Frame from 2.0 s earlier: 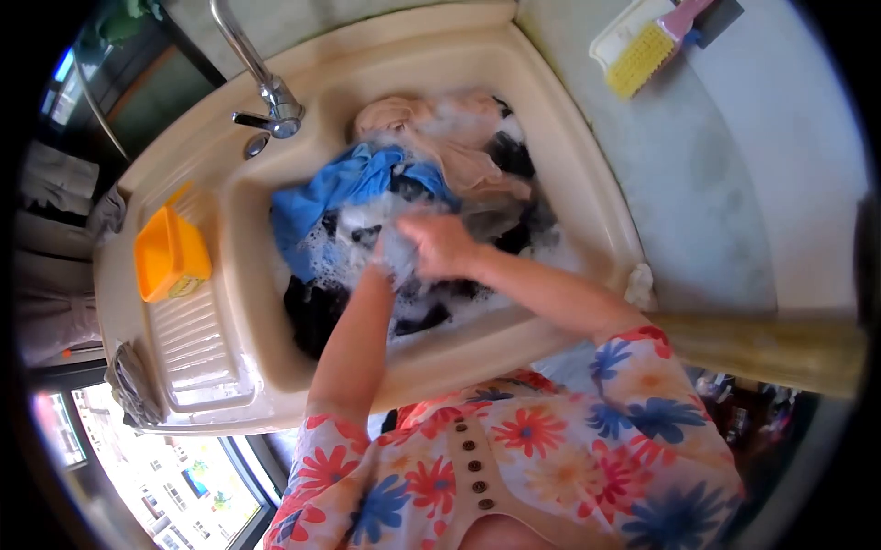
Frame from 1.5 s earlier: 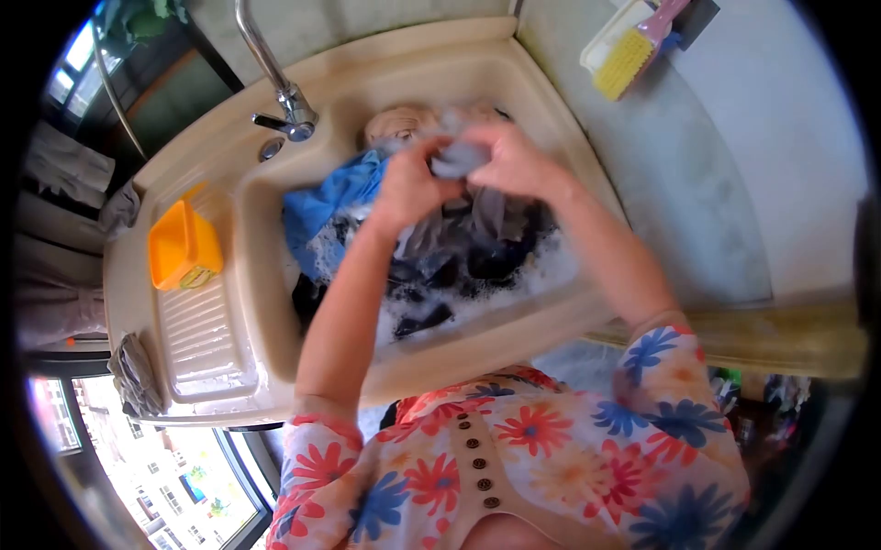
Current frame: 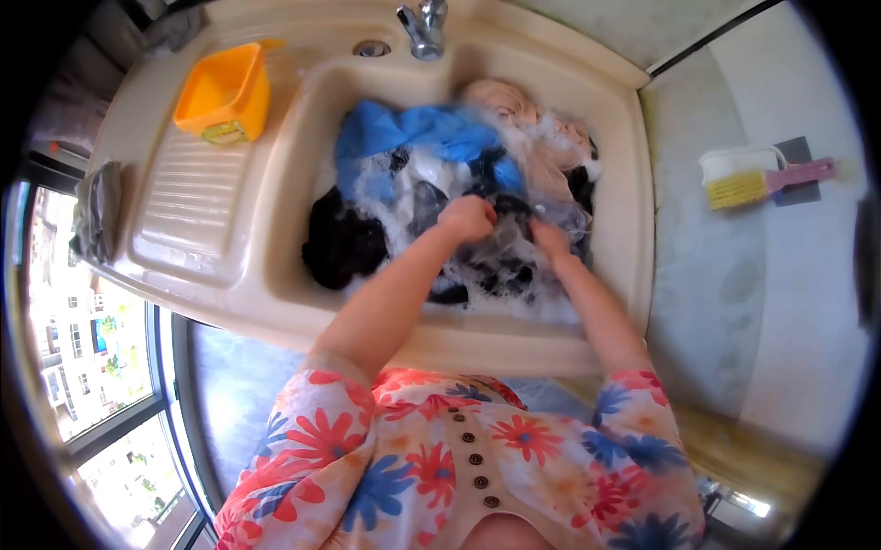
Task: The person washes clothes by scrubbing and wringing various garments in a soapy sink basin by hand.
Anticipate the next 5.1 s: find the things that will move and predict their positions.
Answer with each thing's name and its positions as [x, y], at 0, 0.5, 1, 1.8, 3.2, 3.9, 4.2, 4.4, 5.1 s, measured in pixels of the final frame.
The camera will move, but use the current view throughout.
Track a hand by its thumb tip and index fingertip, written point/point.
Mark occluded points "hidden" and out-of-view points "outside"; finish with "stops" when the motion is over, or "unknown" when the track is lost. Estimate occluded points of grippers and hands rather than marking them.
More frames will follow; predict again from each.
small light gray garment with dark trim: [509, 231] [554, 198] [550, 187] [514, 203] [533, 214] [555, 217] [546, 209] [493, 213] [126, 277]
left hand: [486, 223]/[491, 218] [501, 158]/[532, 189] [502, 167]/[524, 173] [535, 202]/[524, 186] [533, 183]/[525, 169] [586, 274]/[580, 247] [586, 251]/[577, 224] [550, 220]/[542, 183] [111, 230]/[133, 169]
right hand: [538, 232]/[535, 221] [598, 219]/[566, 188] [591, 173]/[577, 142] [511, 141]/[505, 143] [568, 195]/[558, 185] [560, 199]/[541, 194] [559, 189]/[541, 185] [566, 183]/[547, 177] [491, 256]/[484, 236]

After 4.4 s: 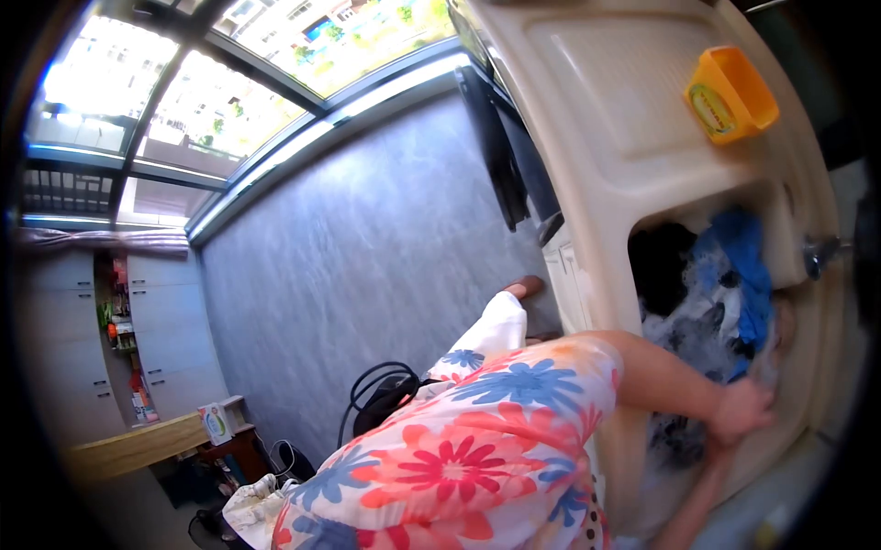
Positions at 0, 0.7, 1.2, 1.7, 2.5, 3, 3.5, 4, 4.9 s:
small light gray garment with dark trim: [728, 390] [643, 74] outside outside stops
dark gray shirt with white label: hidden hidden [684, 421] [701, 443] [694, 387] [711, 390] [698, 398] [702, 394] [772, 384]
left hand: [732, 436]/[756, 415] [729, 63]/[730, 56] outside [745, 307]/[763, 299] [693, 378]/[710, 370] [737, 356]/[729, 371] [709, 381]/[719, 378] [736, 358]/[731, 370] [801, 331]/[809, 334]
right hand: [739, 422]/[738, 403] [715, 416]/[722, 399] [685, 442]/[701, 437] [725, 441]/[724, 438] [687, 390]/[695, 386] [740, 363]/[736, 370] [703, 407]/[704, 412] [744, 349]/[736, 357] [785, 417]/[778, 422]

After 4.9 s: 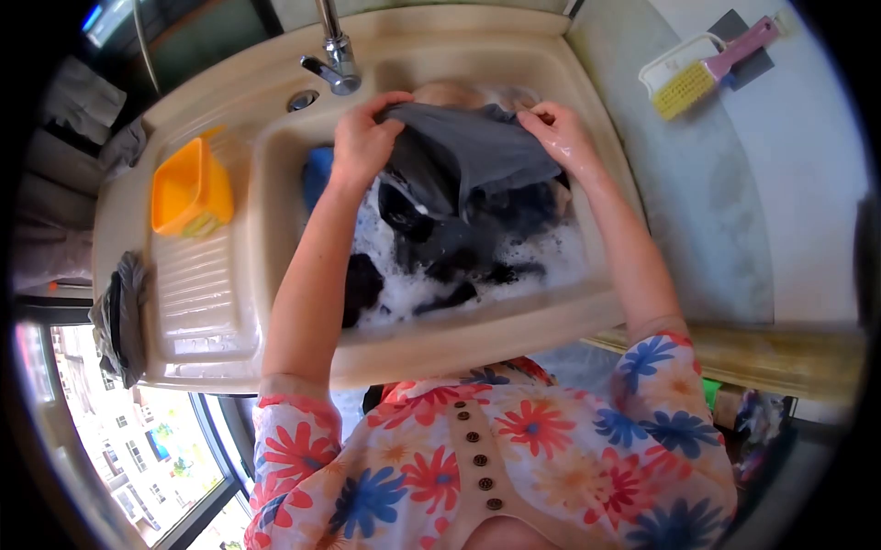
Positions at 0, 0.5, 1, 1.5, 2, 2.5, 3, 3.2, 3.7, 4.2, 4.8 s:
dark gray shirt with white label: [465, 154] [453, 178] [454, 125] [403, 194] [380, 169] [391, 159] [404, 148] [424, 234] [473, 135] [446, 154] [422, 172]
left hand: [399, 125]/[410, 104] [333, 126]/[343, 106] [283, 115]/[288, 107] [299, 97]/[309, 94] [191, 58]/[206, 50] unknown
right hand: [515, 118]/[526, 122] [541, 163]/[534, 153] [621, 28]/[607, 14] [450, 157]/[441, 127] [520, 158]/[533, 164] unknown

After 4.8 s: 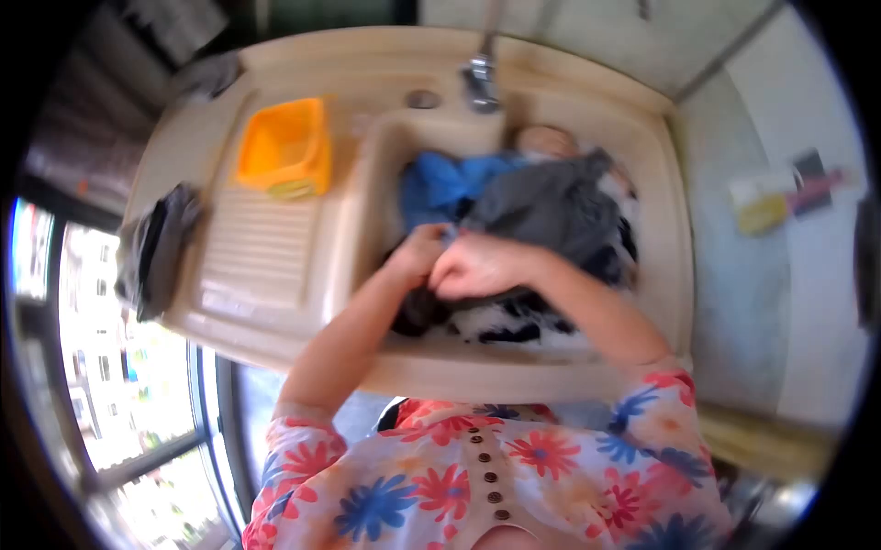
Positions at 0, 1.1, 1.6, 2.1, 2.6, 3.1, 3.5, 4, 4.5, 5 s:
dark gray shirt with white label: [537, 213] [517, 243] [499, 240] [506, 244] [517, 230] [553, 257] [559, 254] [539, 274] [552, 284] [554, 251]
left hand: [463, 248]/[469, 238] [461, 246]/[464, 235] [380, 221]/[393, 236] [373, 245]/[375, 241] [371, 212]/[384, 202] [540, 226]/[544, 212] [531, 223]/[539, 203] [518, 215]/[529, 217] [536, 223]/[544, 225] [521, 214]/[521, 207]
right hand: [441, 281]/[435, 274] [400, 91]/[391, 95] [582, 206]/[578, 200] [524, 229]/[525, 207] [594, 244]/[598, 231] [591, 266]/[581, 244] [597, 253]/[588, 245] [540, 210]/[538, 215] [546, 226]/[550, 233] [590, 250]/[577, 229]

